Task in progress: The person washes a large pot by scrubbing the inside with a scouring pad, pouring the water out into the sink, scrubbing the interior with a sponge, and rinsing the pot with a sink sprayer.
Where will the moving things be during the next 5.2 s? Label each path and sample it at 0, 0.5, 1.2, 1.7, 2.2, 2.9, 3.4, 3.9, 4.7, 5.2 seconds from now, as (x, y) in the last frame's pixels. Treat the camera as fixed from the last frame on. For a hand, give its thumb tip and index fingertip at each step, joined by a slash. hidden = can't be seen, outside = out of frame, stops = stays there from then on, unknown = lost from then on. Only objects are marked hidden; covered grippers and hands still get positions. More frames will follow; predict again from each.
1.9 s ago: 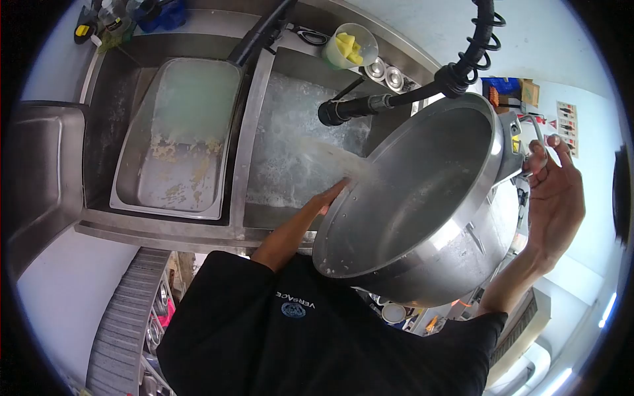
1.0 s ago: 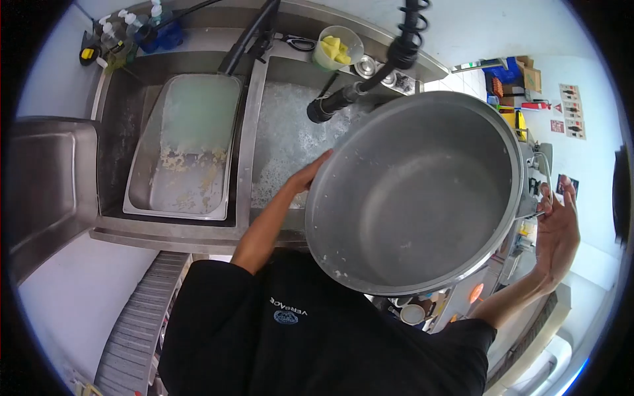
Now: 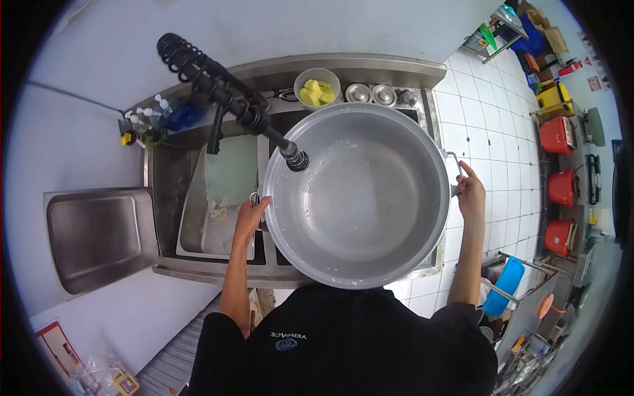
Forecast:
large aluminium pot: (357, 196) (350, 194) (343, 188) (342, 189) (336, 192) (341, 192) (336, 188) (337, 179) (328, 132) (331, 141)
yellow-green sponge: (314, 92) (314, 92) (314, 92) (314, 92) (328, 104) (354, 126) (346, 210) hidden hidden hidden
left hand: (268, 197)/(265, 204) (271, 197)/(258, 207) (270, 194)/(256, 204) (269, 195)/(255, 204) (269, 196)/(251, 195) (269, 191)/(255, 175) (281, 182)/(272, 165) (295, 199)/(286, 183) (261, 163)/(257, 155) (270, 172)/(265, 163)
right hand: (464, 178)/(461, 163) (440, 178)/(435, 178) (430, 180)/(431, 184) (428, 179)/(433, 184) (305, 94)/(305, 93) (353, 126)/(354, 120) (343, 214)/(349, 207) (328, 230)/(327, 224) (317, 199)/(316, 194) (306, 183)/(305, 179)

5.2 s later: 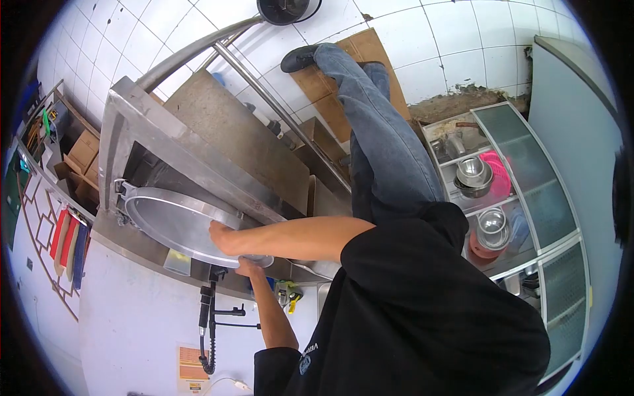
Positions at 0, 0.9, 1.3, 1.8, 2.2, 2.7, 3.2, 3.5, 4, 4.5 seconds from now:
large aluminium pot: (190, 220) (214, 203) (202, 211) (199, 218) (200, 220) (198, 224) (201, 211) (197, 216) (198, 214) (203, 211)
yellow-green sponge: hidden (168, 201) (177, 194) (203, 205) (198, 198) (223, 212) (210, 219) (199, 205) (242, 223) (218, 218)
left hand: (240, 254)/(239, 253) (228, 259)/(229, 259) (232, 259)/(231, 263) (233, 257)/(232, 261) (237, 255)/(234, 260) (233, 257)/(231, 261) (237, 255)/(237, 257) (230, 261)/(236, 259) (229, 260)/(237, 260) (236, 257)/(238, 258)
right hand: (224, 239)/(223, 235) (180, 210)/(168, 204) (183, 198)/(180, 195) (197, 204)/(198, 201) (208, 205)/(208, 203) (226, 213)/(225, 212) (208, 221)/(214, 220) (219, 219)/(223, 216) (236, 221)/(238, 218) (217, 217)/(218, 215)

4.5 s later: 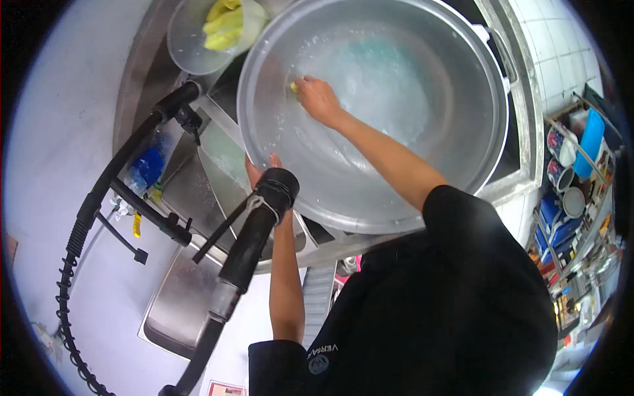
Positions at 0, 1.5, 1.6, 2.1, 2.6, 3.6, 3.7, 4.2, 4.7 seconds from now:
large aluminium pot: (373, 111) (372, 117) (375, 115) (376, 120) (376, 123) (376, 133) (377, 134) (377, 140) (376, 133)
yellow-green sponge: (295, 88) (275, 128) (312, 172) (316, 160) (326, 131) (377, 145) (387, 133) (381, 132) (369, 154)
left hand: (278, 162)/(256, 154) (272, 164)/(256, 156) (269, 156)/(260, 149) (271, 163)/(263, 157) (271, 164)/(260, 157) (263, 161)/(255, 152) (264, 161)/(255, 149) (266, 161)/(257, 151) (263, 157)/(258, 150)
right hand: (302, 90)/(301, 88) (282, 130)/(280, 126) (314, 172)/(312, 169) (321, 162)/(322, 162) (333, 138)/(330, 135) (381, 144)/(380, 141) (390, 138)/(389, 135) (378, 143)/(377, 139) (366, 156)/(365, 154)

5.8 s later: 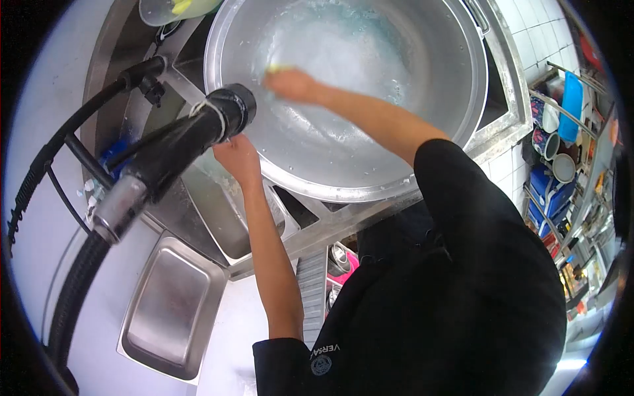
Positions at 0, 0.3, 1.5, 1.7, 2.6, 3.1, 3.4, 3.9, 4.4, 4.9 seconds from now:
large aluminium pot: (346, 75) (347, 74) (348, 74) (349, 73) (343, 60) (343, 60) (343, 57) (343, 56) (340, 61) (342, 64)
yellow-green sponge: (272, 74) (329, 2) (300, 58) (365, 40) (258, 76) outside (250, 57) outside (223, 6) (241, 72)
left hand: (231, 126)/(225, 120) (231, 123)/(229, 119) (230, 129)/(229, 127) (234, 126)/(231, 121) (227, 116)/(218, 113) (222, 113)/(218, 115) (226, 114)/(222, 113) (225, 114)/(222, 112) (229, 124)/(215, 120) (214, 132)/(218, 118)
right hand: (281, 78)/(277, 74) (327, 12)/(328, 14) (301, 70)/(300, 68) (362, 56)/(361, 56) (264, 76)/(263, 75) outside (258, 43)/(258, 45) outside (229, 8)/(230, 10) (233, 124)/(237, 120)

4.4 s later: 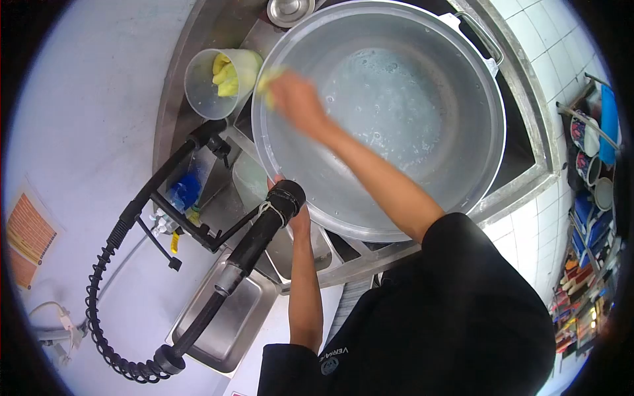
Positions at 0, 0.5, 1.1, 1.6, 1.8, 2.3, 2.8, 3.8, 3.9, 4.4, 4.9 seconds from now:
large aluminium pot: (378, 121) (378, 129) (378, 134) (377, 141) (377, 143) (377, 146) (378, 145) (383, 151) stops
yellow-green sponge: (268, 87) (292, 147) (316, 206) (390, 201) (367, 204) (358, 206) (359, 209) (364, 225) (363, 225) (357, 209) (349, 191)
left hand: (286, 181)/(274, 174) (274, 189)/(276, 175) (282, 178)/(281, 173) (282, 181)/(280, 172) (282, 183)/(279, 175) (281, 182)/(280, 174) stops
right hand: (274, 90)/(275, 90) (289, 185)/(292, 181) (317, 208)/(316, 204) (369, 203)/(371, 199) (363, 205)/(363, 203) (352, 204)/(352, 202) (351, 208)/(354, 205) (358, 223)/(360, 219) (357, 223)/(359, 219) (351, 206)/(352, 203) (344, 186)/(344, 183)

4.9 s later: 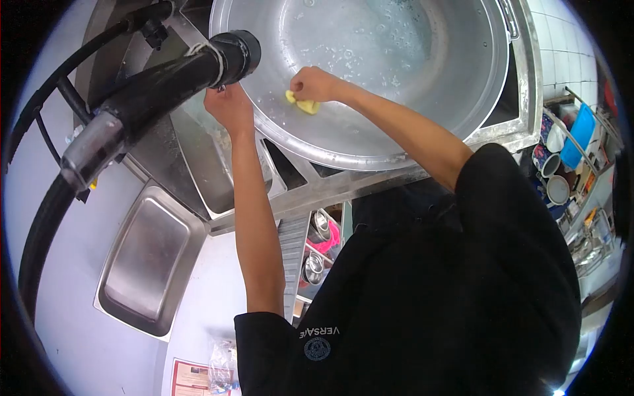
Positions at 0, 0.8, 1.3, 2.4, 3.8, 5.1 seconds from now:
large aluminium pot: (360, 52) (358, 55) (358, 54) (362, 44) (364, 40) (367, 45)
yellow-green sponge: (303, 102) (303, 107) (380, 37) (323, 106) (263, 21) (412, 80)
left hand: (228, 64)/(228, 62) (230, 67)/(227, 65) (229, 68)/(229, 68) (228, 67)/(224, 68) (231, 57)/(234, 58) (404, 93)/(406, 77)
right hand: (298, 95)/(298, 93) (291, 97)/(293, 95) (387, 39)/(384, 35) (324, 108)/(324, 102) (268, 19)/(269, 17) (496, 40)/(504, 29)

